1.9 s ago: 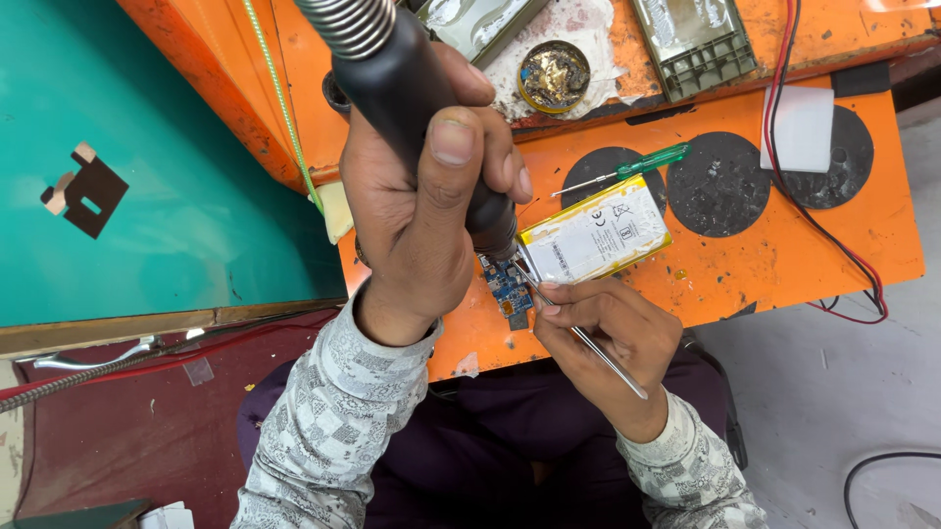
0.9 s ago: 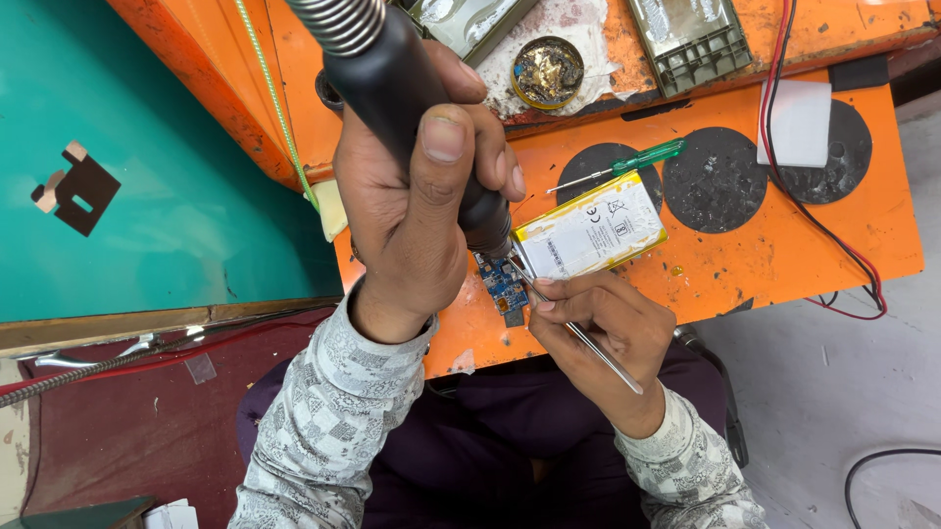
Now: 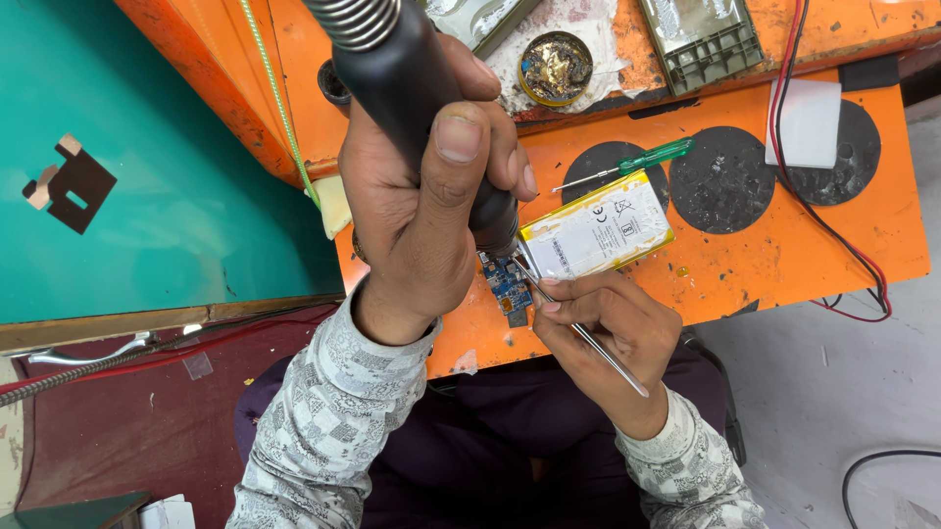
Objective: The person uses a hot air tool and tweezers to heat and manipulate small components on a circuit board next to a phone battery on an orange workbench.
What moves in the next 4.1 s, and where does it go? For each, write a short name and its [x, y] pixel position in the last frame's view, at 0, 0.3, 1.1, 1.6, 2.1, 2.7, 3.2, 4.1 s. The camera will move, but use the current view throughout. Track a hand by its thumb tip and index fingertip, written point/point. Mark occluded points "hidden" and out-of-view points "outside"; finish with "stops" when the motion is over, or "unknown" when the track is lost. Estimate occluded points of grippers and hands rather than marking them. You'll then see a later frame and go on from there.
black hot air gun with hose: [419, 107] [421, 107] [350, 283] [327, 333] [365, 268] [385, 269] [393, 264] [414, 272]
metal tweezers: [581, 329] [580, 329] [581, 329] [583, 332] [582, 338] [587, 360] stops
left hand: [458, 130]/[478, 105] [461, 132]/[482, 107] [398, 288]/[403, 224] [397, 338]/[349, 284] [416, 292]/[362, 231] [430, 290]/[392, 232] [440, 280]/[401, 231] [445, 294]/[403, 226]
right hand: [539, 301]/[559, 306] [537, 300]/[559, 308] [540, 301]/[557, 307] [542, 309]/[559, 318] [548, 308]/[562, 321] [544, 339]/[561, 333] [550, 339]/[567, 332] [540, 338]/[560, 334]

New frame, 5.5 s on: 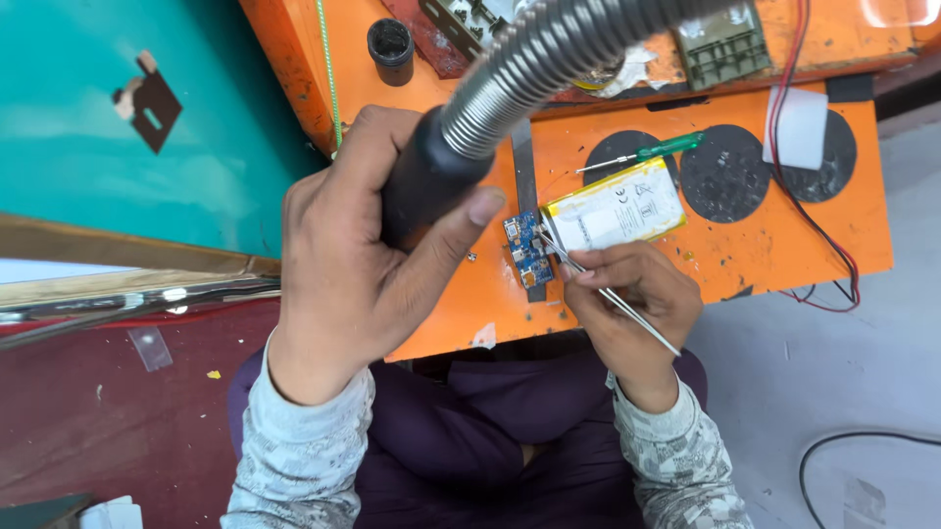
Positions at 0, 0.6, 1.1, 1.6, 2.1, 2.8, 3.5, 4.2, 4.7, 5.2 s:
black hot air gun with hose: [425, 184] [432, 231] [427, 235] stops
metal tweezers: [607, 292] [672, 98] [662, 101] [652, 105] [642, 109] [655, 116] [657, 114] [700, 123] [632, 81] [632, 86]
left hand: [495, 192]/[446, 144] [496, 234]/[454, 195] [488, 241]/[447, 207] [491, 243]/[452, 201] [494, 245]/[460, 197] [493, 249]/[457, 198] [490, 246]/[454, 195] [494, 246]/[457, 195] [492, 246]/[456, 200] [490, 250]/[454, 206]
right hand: [573, 272]/[592, 281] [624, 102]/[632, 75] [614, 107]/[634, 90] [625, 105]/[617, 98] [598, 120]/[620, 92] [602, 123]/[642, 87] [613, 124]/[655, 96] [647, 113]/[681, 90] [604, 83]/[640, 79] [594, 71]/[619, 76]

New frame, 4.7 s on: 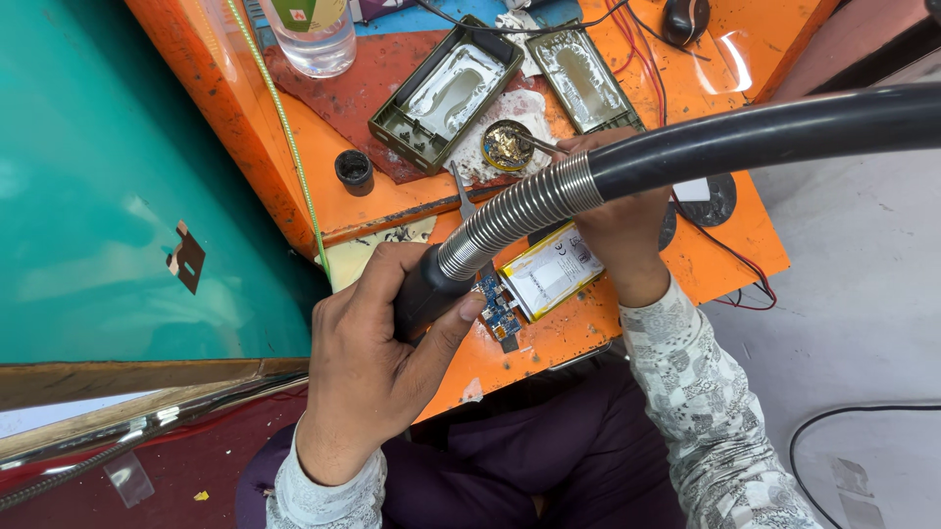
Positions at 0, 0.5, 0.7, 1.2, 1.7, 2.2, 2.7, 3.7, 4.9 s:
black hot air gun with hose: [426, 294] [424, 296] [426, 298] [423, 300] [419, 308] [442, 257] [508, 139] [478, 151] [470, 154]
metal tweezers: [572, 154] [572, 157] [574, 152] [572, 142] [599, 202] [567, 337] [563, 325] [566, 325] [597, 253]
left hand: [475, 294]/[441, 263] [474, 298]/[440, 267] [476, 300]/[440, 268] [475, 302]/[438, 271] [472, 310]/[437, 275] [503, 264]/[467, 219] [550, 140]/[543, 135] [509, 141]/[505, 137] [499, 138]/[500, 134]
right hand: [551, 159]/[577, 152] [540, 151]/[561, 152] [539, 147]/[561, 154] [551, 153]/[579, 146] [573, 205]/[591, 193] [541, 323]/[563, 328] [539, 317]/[562, 322] [543, 315]/[570, 327] [525, 313]/[590, 237]

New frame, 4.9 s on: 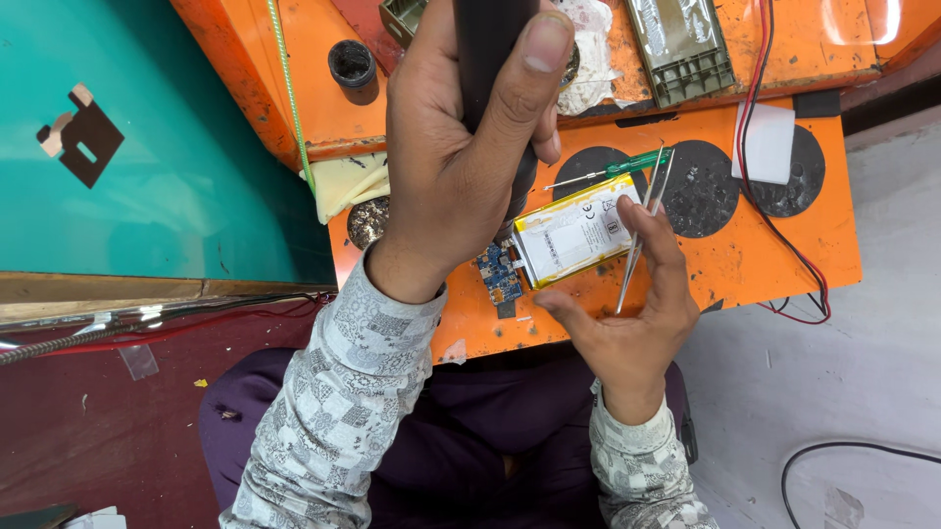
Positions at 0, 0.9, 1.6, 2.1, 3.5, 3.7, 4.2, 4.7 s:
metal tweezers: [641, 232] [625, 226] [624, 229] [625, 229] [622, 228] [627, 232] [612, 302] [574, 315]
left hand: [543, 51]/[548, 45] [532, 48]/[538, 34] [533, 52]/[548, 37] [534, 51]/[546, 33] [538, 55]/outside [536, 54]/[545, 9] [534, 49]/[542, 29] [511, 79]/[538, 27]
right hand: [534, 286]/[638, 209] [533, 285]/[609, 212] [535, 288]/[610, 216] [532, 289]/[609, 215] [530, 292]/[606, 215] [530, 297]/[611, 222] [603, 302]/[605, 294] [540, 284]/[564, 302]

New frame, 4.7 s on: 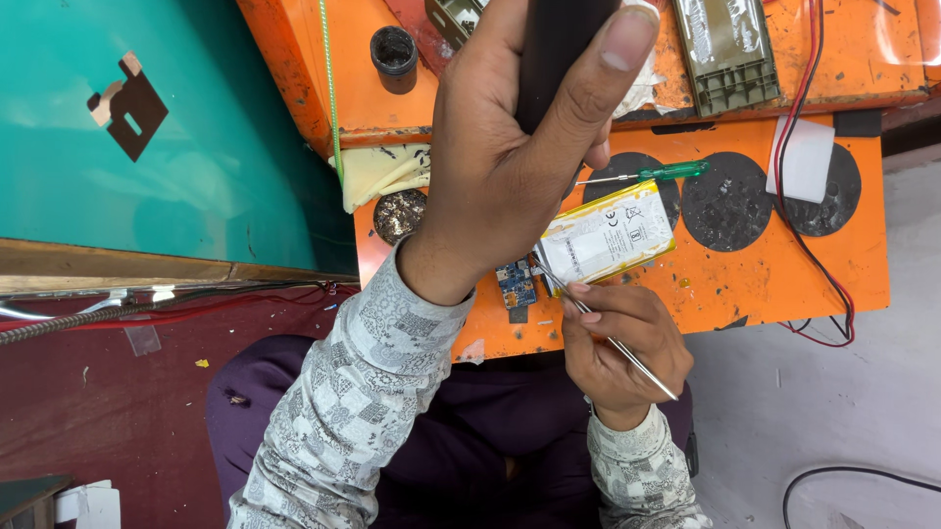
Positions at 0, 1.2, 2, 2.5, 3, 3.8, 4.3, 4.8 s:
left hand: [595, 85]/[615, 31] [619, 92]/[630, 38] [602, 99]/[622, 39] [602, 99]/[623, 37] [595, 99]/[618, 34] [613, 92]/[622, 34] stops

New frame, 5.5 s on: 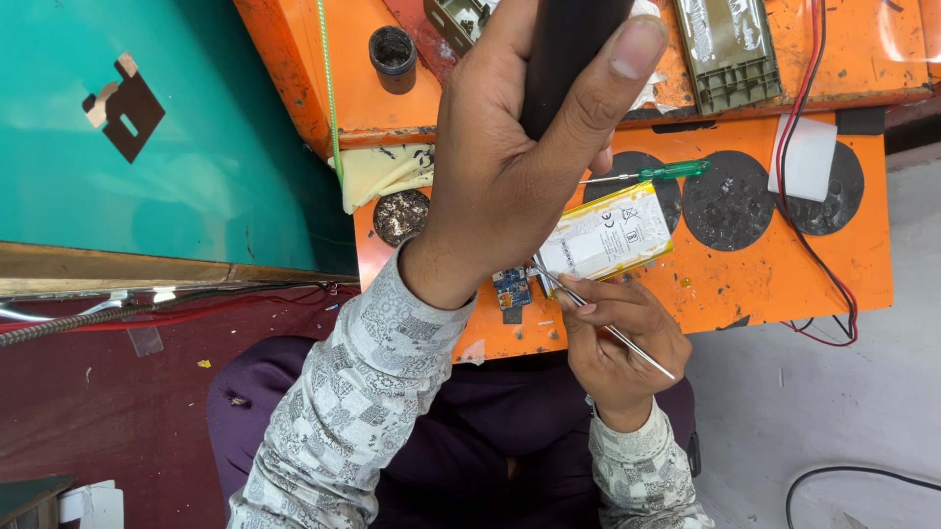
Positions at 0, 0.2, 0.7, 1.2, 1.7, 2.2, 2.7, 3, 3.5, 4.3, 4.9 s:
metal tweezers: [601, 319] [597, 335] [557, 349] [557, 348] [560, 346] [561, 349] [595, 327] [590, 321] [590, 321] [594, 324] [597, 324]
left hand: [605, 97]/[622, 34] [599, 95]/[618, 35] [600, 92]/[614, 44] [622, 72]/[612, 43] [607, 81]/[606, 56] [606, 84]/[605, 59] [611, 79]/[605, 60] [607, 76]/[604, 53] [595, 91]/[607, 47] [603, 80]/[603, 61] [608, 76]/[605, 57]
right hand: [564, 290]/[591, 306] [554, 297]/[585, 315] [516, 326]/[543, 332] [516, 322]/[545, 329] [518, 319]/[547, 329] [521, 320]/[551, 331] [557, 295]/[588, 315] [554, 289]/[581, 308] [555, 290]/[580, 306] [560, 293]/[588, 312] [561, 292]/[589, 311]

